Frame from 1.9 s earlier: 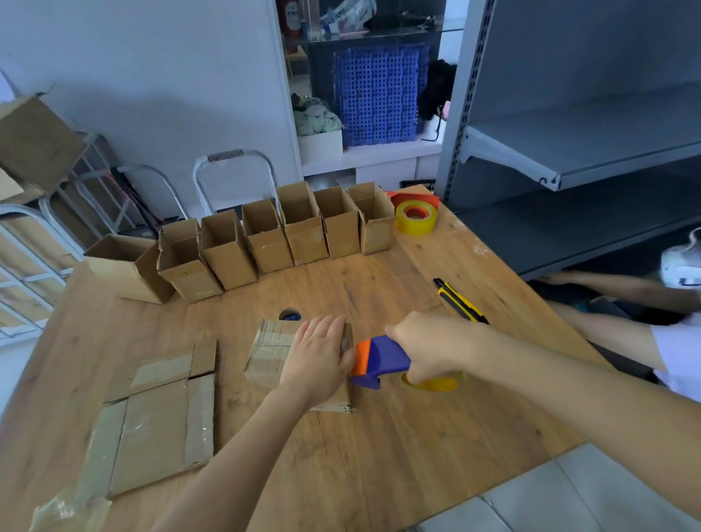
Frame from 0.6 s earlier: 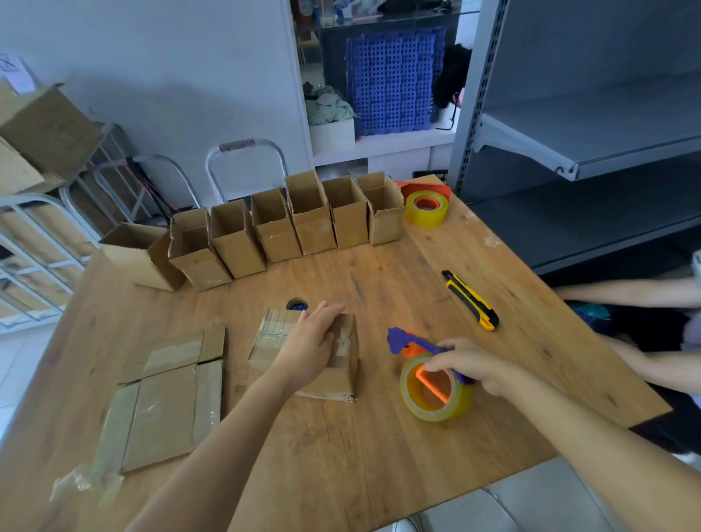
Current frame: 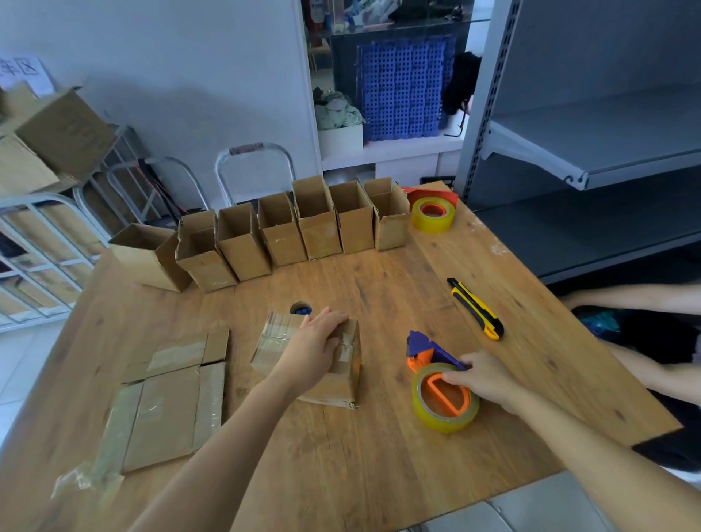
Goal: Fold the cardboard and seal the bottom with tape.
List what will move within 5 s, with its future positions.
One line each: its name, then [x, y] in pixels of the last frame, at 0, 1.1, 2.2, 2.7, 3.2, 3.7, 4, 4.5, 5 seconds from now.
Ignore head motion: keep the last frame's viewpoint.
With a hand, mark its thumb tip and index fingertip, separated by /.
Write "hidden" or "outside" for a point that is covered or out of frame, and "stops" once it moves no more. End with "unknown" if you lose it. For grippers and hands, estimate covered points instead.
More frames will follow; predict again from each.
small cardboard box: [310, 359] [313, 361] [313, 368] [296, 373] [200, 320] [120, 288] [140, 273] stops
left hand: [332, 336]/[348, 311] [275, 326]/[275, 352] [258, 369]/[260, 361] [231, 393]/[238, 375] [119, 359]/[121, 335] [86, 366]/[93, 347] [89, 351]/[97, 334] [99, 346]/[107, 331] [107, 385]/[108, 381]
right hand: [442, 378]/[452, 385] [341, 333]/[344, 364] [359, 368]/[345, 342] [314, 403]/[306, 380] [217, 342]/[220, 338] [116, 284]/[127, 285] [137, 263]/[152, 269] [155, 260]/[149, 247] [214, 366]/[226, 364]

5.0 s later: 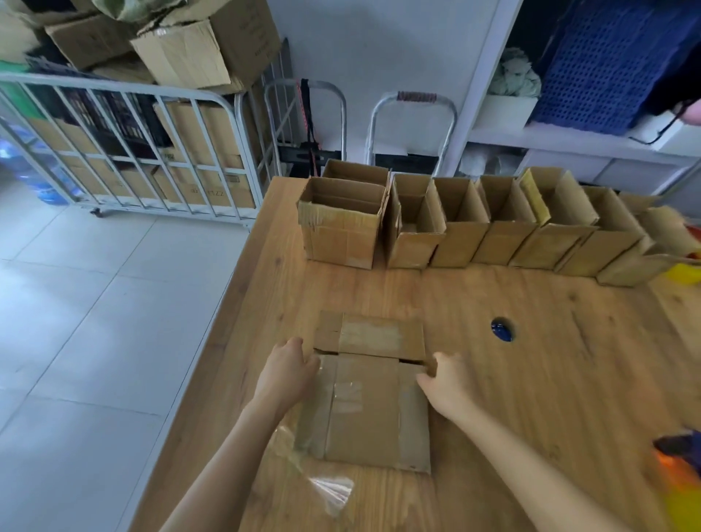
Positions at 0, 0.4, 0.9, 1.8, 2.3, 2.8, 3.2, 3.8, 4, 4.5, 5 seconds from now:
small cardboard box with old tape: [365, 395] [408, 400] [540, 411] [585, 439] [533, 406] [517, 399] [464, 393] [429, 399] [440, 399] [566, 420] [584, 427]
scrap of clear tape: [318, 479] [344, 464] [403, 483] outside [414, 476] [368, 487] [337, 494] [297, 504] [320, 517] stops
left hand: [312, 351]/[304, 341] [364, 359]/[355, 340] [510, 385]/[518, 393] [520, 393]/[529, 359] [346, 406]/[361, 413] [322, 444]/[312, 433] [289, 455]/[266, 406] [283, 477]/[245, 442] [306, 441]/[296, 410] [526, 380]/[503, 396] [569, 383]/[563, 400]
right hand: [420, 370]/[427, 370] [457, 371]/[455, 367] [620, 411]/[622, 384] [623, 419]/[626, 410] [588, 387]/[591, 373] [572, 402]/[586, 394] [515, 395]/[526, 392] [483, 401]/[493, 398] [495, 401]/[505, 399] [617, 422]/[623, 422] [650, 454]/[645, 454]

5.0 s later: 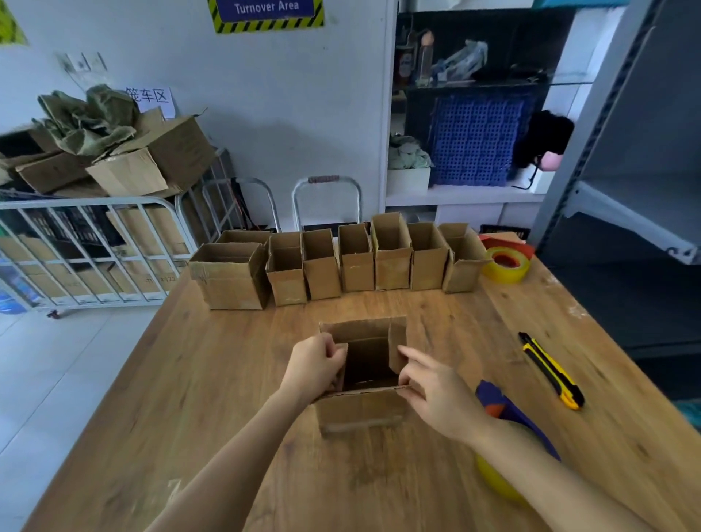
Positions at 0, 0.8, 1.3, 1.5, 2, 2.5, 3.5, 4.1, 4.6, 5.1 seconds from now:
small cardboard box with old tape: [363, 378] [364, 379] [369, 385] [369, 386] [374, 385] [375, 387] [365, 390] stops
blue and orange tape dispenser: [510, 441] [510, 441] [510, 441] [510, 441] [512, 444] [493, 432] [404, 329] [404, 330] [403, 332] [391, 338]
left hand: [344, 347]/[340, 359] [341, 359]/[313, 325] [347, 362]/[344, 368] [350, 376]/[363, 357] [346, 377]/[362, 363] [347, 376]/[363, 363] [351, 362]/[364, 355] [360, 324]/[368, 328] [355, 336]/[361, 335] [336, 337]/[338, 340]
right hand: [399, 385]/[398, 387] [389, 362]/[413, 306] [403, 368]/[395, 358] [401, 366]/[392, 349] [515, 443]/[526, 436] [497, 430]/[503, 412] [413, 346]/[400, 307] [409, 347]/[396, 306] [409, 348]/[393, 305] [403, 364]/[379, 312]

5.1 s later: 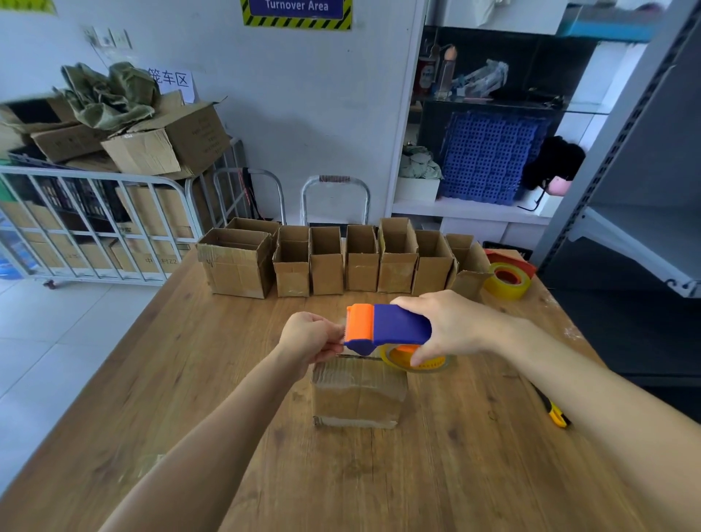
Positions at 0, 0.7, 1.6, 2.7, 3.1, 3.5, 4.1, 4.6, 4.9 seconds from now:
small cardboard box with old tape: [360, 388] [360, 388] [349, 392] [344, 392] [349, 397] [356, 395] [347, 386] [346, 382] [353, 383]
blue and orange tape dispenser: [396, 335] [389, 326] [371, 347] [360, 348] [369, 348] [375, 351] [448, 365] [440, 377] [453, 382]
left hand: [339, 330]/[341, 334] [313, 329]/[316, 334] [297, 342]/[300, 357] [304, 375]/[321, 348] [345, 403]/[339, 321] [341, 399]/[344, 321] [329, 397]/[339, 333] [373, 411]/[379, 338] [379, 418]/[386, 344]
right hand: [403, 362]/[385, 310] [391, 338]/[375, 299] [377, 357]/[363, 325] [366, 360]/[361, 329] [366, 361]/[360, 332] [370, 363]/[358, 323] [443, 385]/[422, 322] [434, 403]/[422, 343] [448, 410]/[435, 340]

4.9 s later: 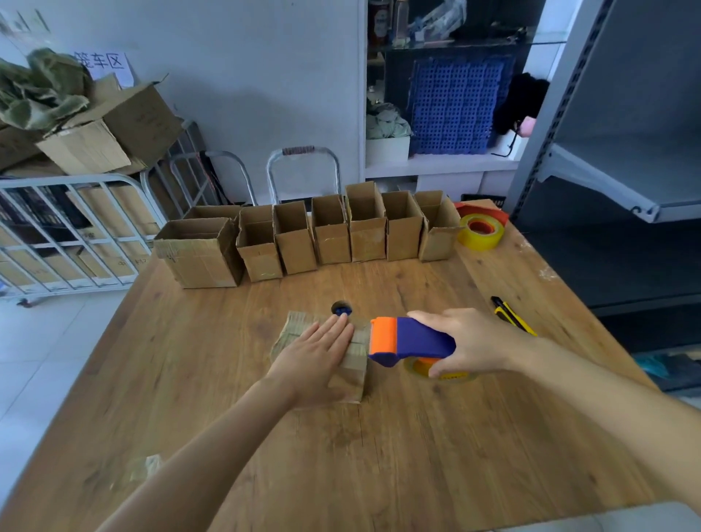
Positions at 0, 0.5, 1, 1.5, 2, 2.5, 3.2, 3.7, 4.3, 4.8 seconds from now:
small cardboard box with old tape: [323, 360] [324, 358] [318, 363] [319, 361] [321, 364] [309, 376] stops
blue and orange tape dispenser: [418, 344] [433, 359] [432, 357] [436, 358] [418, 361] [409, 374] [419, 370] [389, 366] [437, 372] [443, 397]
left hand: [357, 388]/[356, 315] [361, 351]/[349, 311] [372, 339]/[356, 314] [373, 338]/[358, 311] [379, 344]/[364, 322] [366, 359]/[352, 335] [359, 358]/[346, 335] stops
right hand: [422, 370]/[404, 304] [434, 383]/[419, 318] [438, 383]/[418, 323] [439, 386]/[424, 330] [422, 363]/[421, 344] [409, 376]/[410, 359] [420, 382]/[407, 340] [399, 356]/[394, 349] [427, 374]/[434, 360] [444, 397]/[454, 388]

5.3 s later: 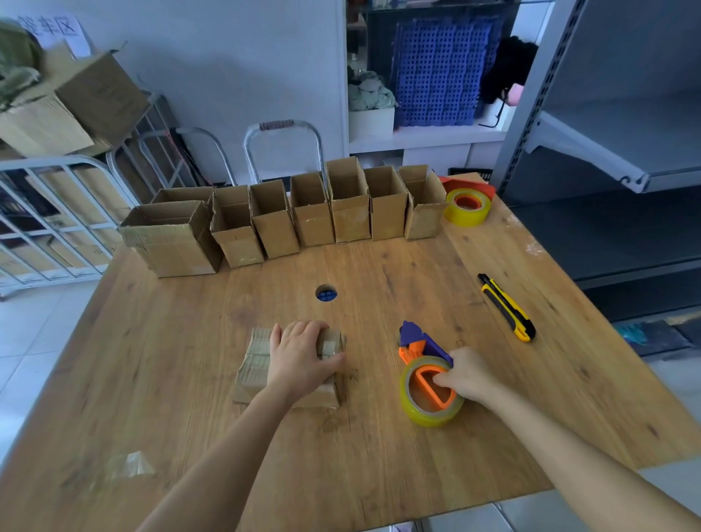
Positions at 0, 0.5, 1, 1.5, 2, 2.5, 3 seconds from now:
small cardboard box with old tape: [289, 369] [295, 369] [289, 374] [293, 342] [295, 359] [305, 356] [295, 301]
left hand: [344, 347]/[330, 323] [299, 324]/[317, 311] [275, 344]/[264, 361] [230, 318]/[255, 325] [232, 345]/[246, 353] [252, 356]/[248, 363] [230, 299]/[232, 307]
right hand: [433, 382]/[443, 380] [330, 350]/[330, 359] [324, 340]/[335, 365] [334, 314]/[348, 337] [360, 374]/[347, 371] [329, 345]/[354, 324] [347, 288]/[342, 288]

